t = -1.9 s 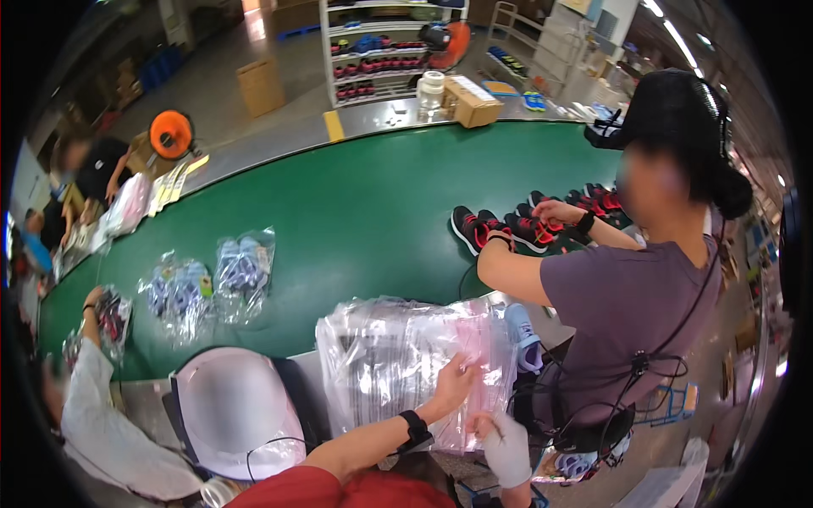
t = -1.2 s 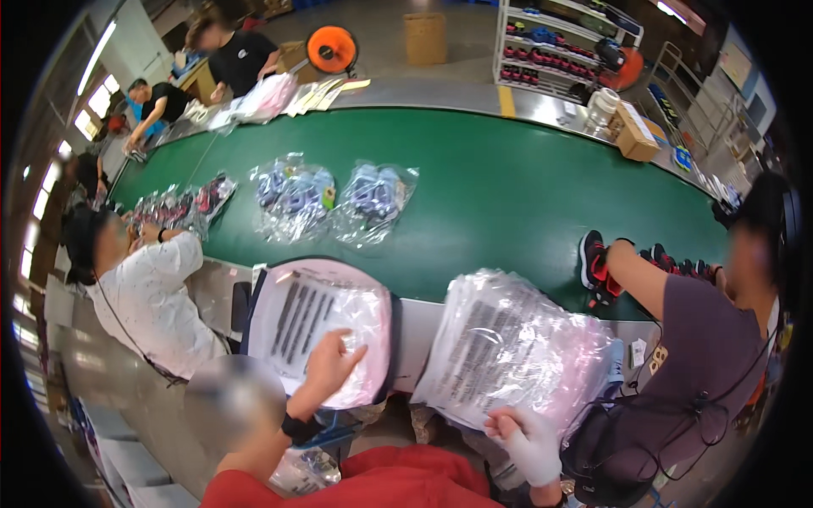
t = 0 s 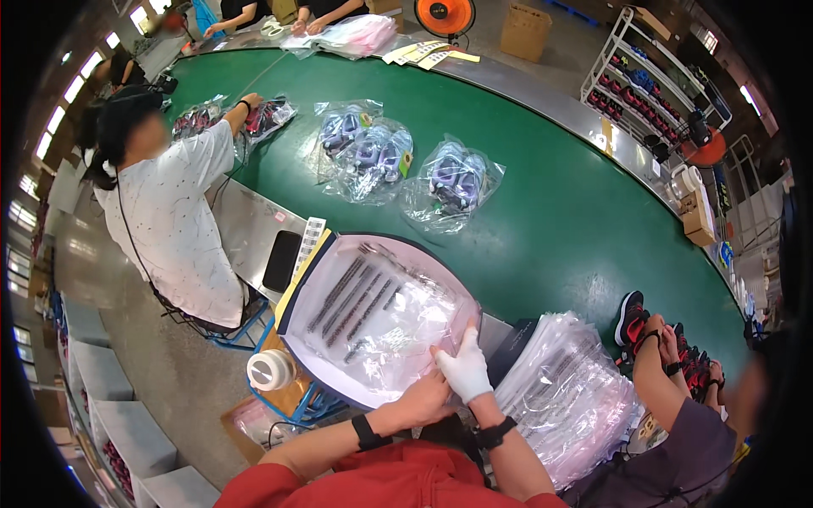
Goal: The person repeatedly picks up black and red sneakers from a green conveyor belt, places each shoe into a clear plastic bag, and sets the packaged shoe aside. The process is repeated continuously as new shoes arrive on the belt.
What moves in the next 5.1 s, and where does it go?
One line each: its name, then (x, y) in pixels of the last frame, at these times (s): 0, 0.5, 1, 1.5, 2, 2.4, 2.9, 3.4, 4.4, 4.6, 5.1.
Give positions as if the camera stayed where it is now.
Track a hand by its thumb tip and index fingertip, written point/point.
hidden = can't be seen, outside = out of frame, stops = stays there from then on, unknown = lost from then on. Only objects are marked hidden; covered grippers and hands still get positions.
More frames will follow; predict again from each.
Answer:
bunch of clear plastic bags: (381, 324) (392, 327) (398, 327) (409, 334) (428, 333) (404, 333) (387, 331) (409, 332) (467, 319) (492, 324) (546, 270)
left hand: (453, 396)/(461, 372) (447, 363)/(433, 344) (422, 353)/(417, 358) (439, 357)/(435, 354) (423, 347)/(425, 343) (405, 345)/(413, 344) (366, 314)/(375, 314) (396, 311)/(402, 299) (454, 290)/(469, 282) (488, 280)/(502, 268) (548, 219)/(548, 223)
right hand: (451, 350)/(475, 318) (479, 347)/(479, 322) (499, 338)/(513, 313) (436, 361)/(437, 343) (427, 359)/(437, 349) (424, 365)/(427, 347) (467, 440)/(464, 435) outside (636, 299)/(615, 277) (524, 309)/(542, 293) (603, 292)/(609, 288)

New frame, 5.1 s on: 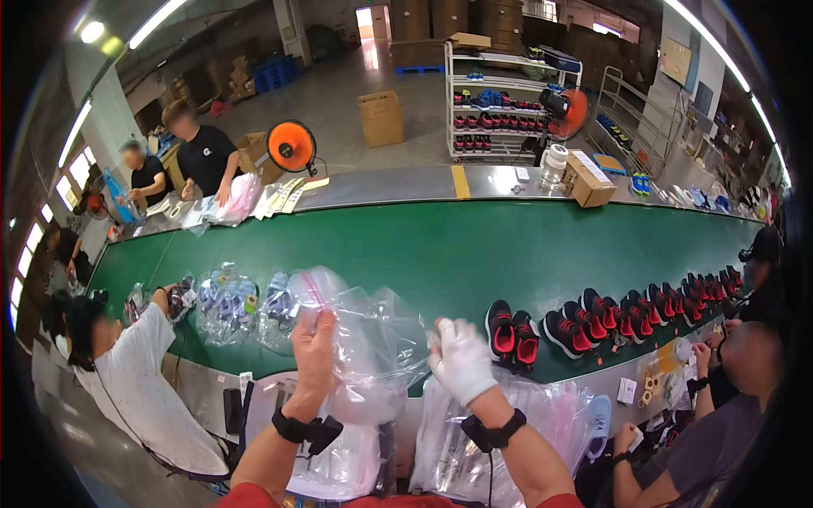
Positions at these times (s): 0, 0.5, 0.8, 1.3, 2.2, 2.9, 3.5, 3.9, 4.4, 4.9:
bunch of clear plastic bags: (349, 349) (413, 339) (361, 353) (385, 278) (381, 261) (419, 332) (382, 320) (327, 280) (352, 336) (402, 311)
pair of black and red sneakers: (512, 334) (512, 334) (512, 334) (493, 336) (444, 337) hidden hidden hidden (323, 305) (323, 305)
clear plastic bag: (394, 340) (462, 329) (421, 339) (420, 313) (380, 299) (426, 345) (365, 351) (304, 300) (323, 306) (323, 306)
left hand: (323, 311)/(330, 313) (448, 408)/(456, 397) (363, 308)/(361, 316) (384, 263)/(384, 274) (409, 289)/(409, 292) (457, 381)/(462, 375) (420, 343)/(424, 341) (334, 313)/(332, 316) (332, 302)/(347, 301) (415, 339)/(417, 345)
right hand: (440, 338)/(445, 330) (437, 355)/(434, 342) (400, 355)/(401, 345) (488, 359)/(495, 350) (460, 387)/(463, 372) (394, 400)/(409, 391) (363, 386)/(367, 377) (326, 319)/(332, 316) (368, 343)/(369, 348) (409, 342)/(408, 336)

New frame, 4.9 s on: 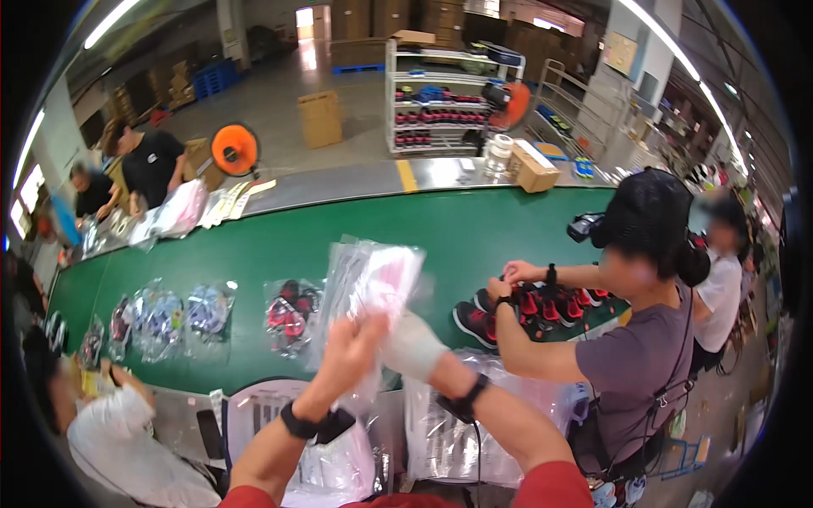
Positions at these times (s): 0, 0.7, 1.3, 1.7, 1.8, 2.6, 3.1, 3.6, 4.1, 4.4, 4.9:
bunch of clear plastic bags: (368, 305) (340, 308) (362, 311) (363, 307) (374, 296) (372, 324) (320, 295) (359, 327) (407, 361) (365, 332) (371, 299)
pair of black and red sneakers: (479, 320) (479, 320) (467, 321) (433, 330) (428, 338) (413, 323) (330, 308) hidden hidden hidden hidden
clear plastic bag: hidden (382, 327) (401, 327) (373, 335) (375, 338) (395, 324) (332, 304) hidden hidden hidden hidden
left hand: (386, 329)/(388, 335) (323, 277)/(327, 285) (343, 290)/(347, 299) (376, 285)/(381, 292) (395, 300)/(398, 304) (405, 375)/(400, 373) (338, 313)/(332, 310) (330, 289)/(342, 284) (383, 307)/(395, 301) (321, 301)/(342, 282) (337, 312)/(319, 273)
right hand: (378, 334)/(377, 329) (428, 309)/(419, 306) (477, 339)/(480, 331) (466, 338)/(466, 334) (437, 359)/(448, 351) (390, 361)/(386, 352) (318, 308)/(321, 297) (427, 398)/(426, 389) (391, 282)/(409, 269) (339, 308)/(360, 289) (404, 287)/(405, 299)

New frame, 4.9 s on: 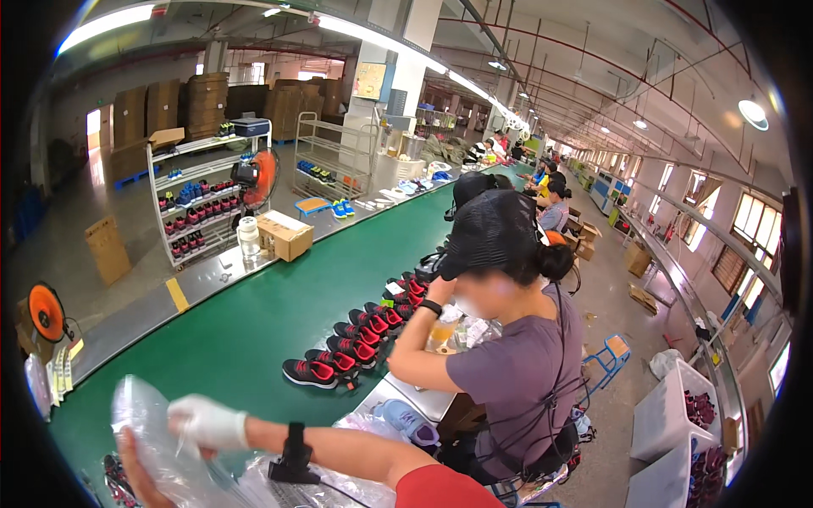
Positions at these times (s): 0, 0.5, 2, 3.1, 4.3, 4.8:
bunch of clear plastic bags: (159, 444) (167, 427) (172, 484) (164, 498) (172, 461) (184, 426)
pair of black and red sneakers: (318, 370) (318, 370) (318, 370) (318, 370) (260, 367) (237, 417)
clear plastic bag: hidden hidden (198, 482) (173, 491) (200, 445) (197, 435)
left hand: (145, 464)/(116, 435) (175, 442)/(182, 452) (134, 467)/(131, 454) (131, 479)/(128, 468) (150, 441)/(144, 435) (209, 429)/(211, 426)
right hand: (173, 425)/(182, 435) (197, 481)/(178, 459) (175, 483)/(177, 480) (181, 490)/(179, 488) (269, 375)/(278, 376) (241, 456)/(246, 440)

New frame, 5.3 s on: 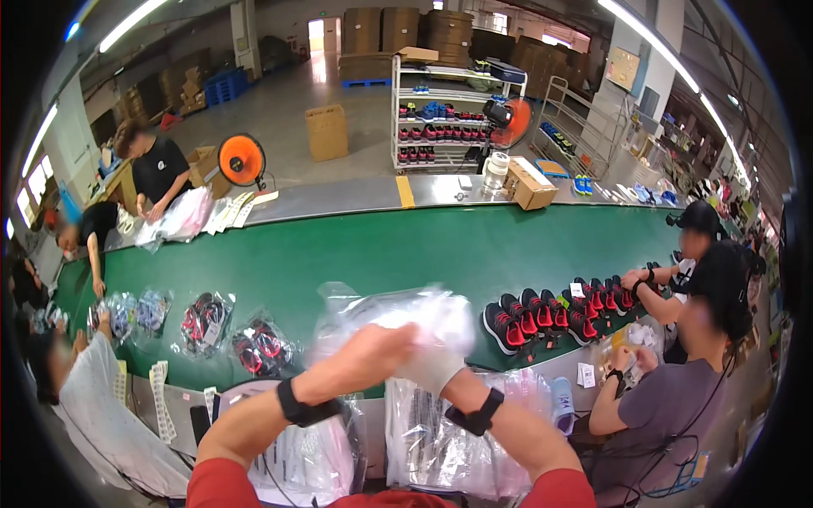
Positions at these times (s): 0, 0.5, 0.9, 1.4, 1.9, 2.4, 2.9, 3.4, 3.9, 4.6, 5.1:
bunch of clear plastic bags: (400, 324) (341, 344) (364, 276) (313, 300) (355, 328) (429, 365) (336, 335) (331, 337) (330, 338) (322, 337) (331, 330)
pair of black and red sneakers: (430, 339) (408, 352) (379, 342) (342, 282) (313, 292) (283, 301) stops
pair of black and red sneakers: (511, 323) (511, 323) (511, 323) (511, 323) (511, 323) (511, 323) (511, 323) (511, 323) (511, 323) (511, 323) (455, 332)
clear plastic bag: (394, 330) (377, 324) (361, 321) (325, 286) (304, 295) (283, 304) stops
clear plastic bag: hidden hidden hidden hidden (390, 328) (420, 368) (364, 340) (358, 344) (353, 347) (349, 348) (357, 343)
left hand: (413, 354)/(418, 347) (368, 377)/(368, 372) (387, 318)/(383, 321) (313, 312)/(313, 310) (323, 291)/(331, 291) (424, 416)/(423, 413) (309, 320)/(311, 331) (311, 310)/(311, 328) (307, 314)/(304, 331) (298, 312)/(297, 324) (301, 306)/(304, 316)
right hand: (379, 368)/(385, 356) (375, 374)/(377, 375) (342, 358)/(341, 346) (319, 310)/(325, 299) (414, 347)/(421, 348) (385, 360)/(383, 345) (344, 369)/(351, 366) (383, 377)/(387, 373) (380, 381)/(381, 377) (388, 360)/(386, 357) (457, 368)/(460, 356)

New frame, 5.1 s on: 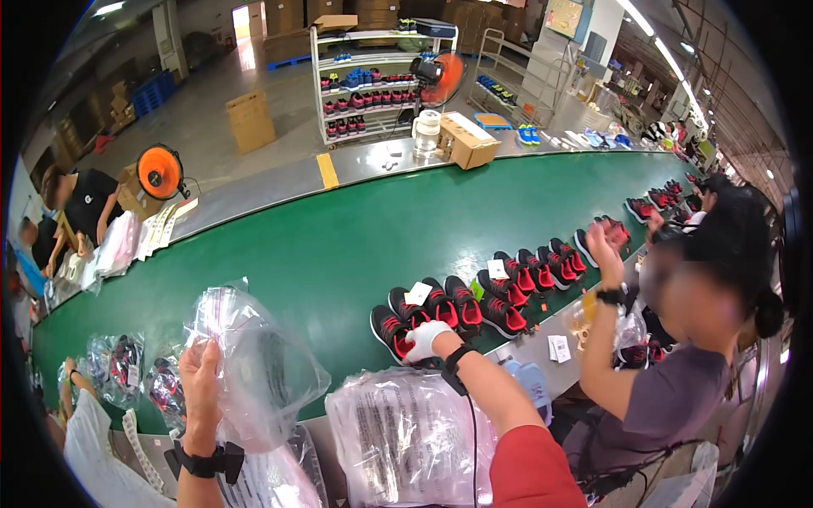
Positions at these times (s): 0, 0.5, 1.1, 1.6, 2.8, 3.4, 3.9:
bunch of clear plastic bags: (248, 362) (266, 354) (294, 307) (303, 361) (296, 365) (332, 393) (270, 319)
pair of black and red sneakers: (399, 325) (390, 303) (352, 385) (365, 341) hidden (261, 334) (261, 334)
pair of black and red sneakers: (451, 305) (451, 305) (451, 305) (451, 305) (451, 305) (451, 305) (409, 321)
clear plastic bag: (282, 368) (321, 357) (364, 346) (343, 340) hidden (263, 334) (263, 334)
clear plastic bag: hidden hidden hidden hidden (344, 358) (351, 391) (335, 354)
left hand: (209, 342)/(216, 351) (254, 330)/(261, 333) (325, 311)/(331, 309) (320, 392)/(321, 390) (258, 333)/(272, 338) (337, 448)/(338, 443) (257, 306)/(254, 317)
right hand: (409, 364)/(411, 348) (421, 311)/(418, 312) (343, 442)/(355, 428) (327, 368)/(331, 362) (391, 370)/(404, 355) (333, 369)/(331, 350) (409, 317)/(408, 310)

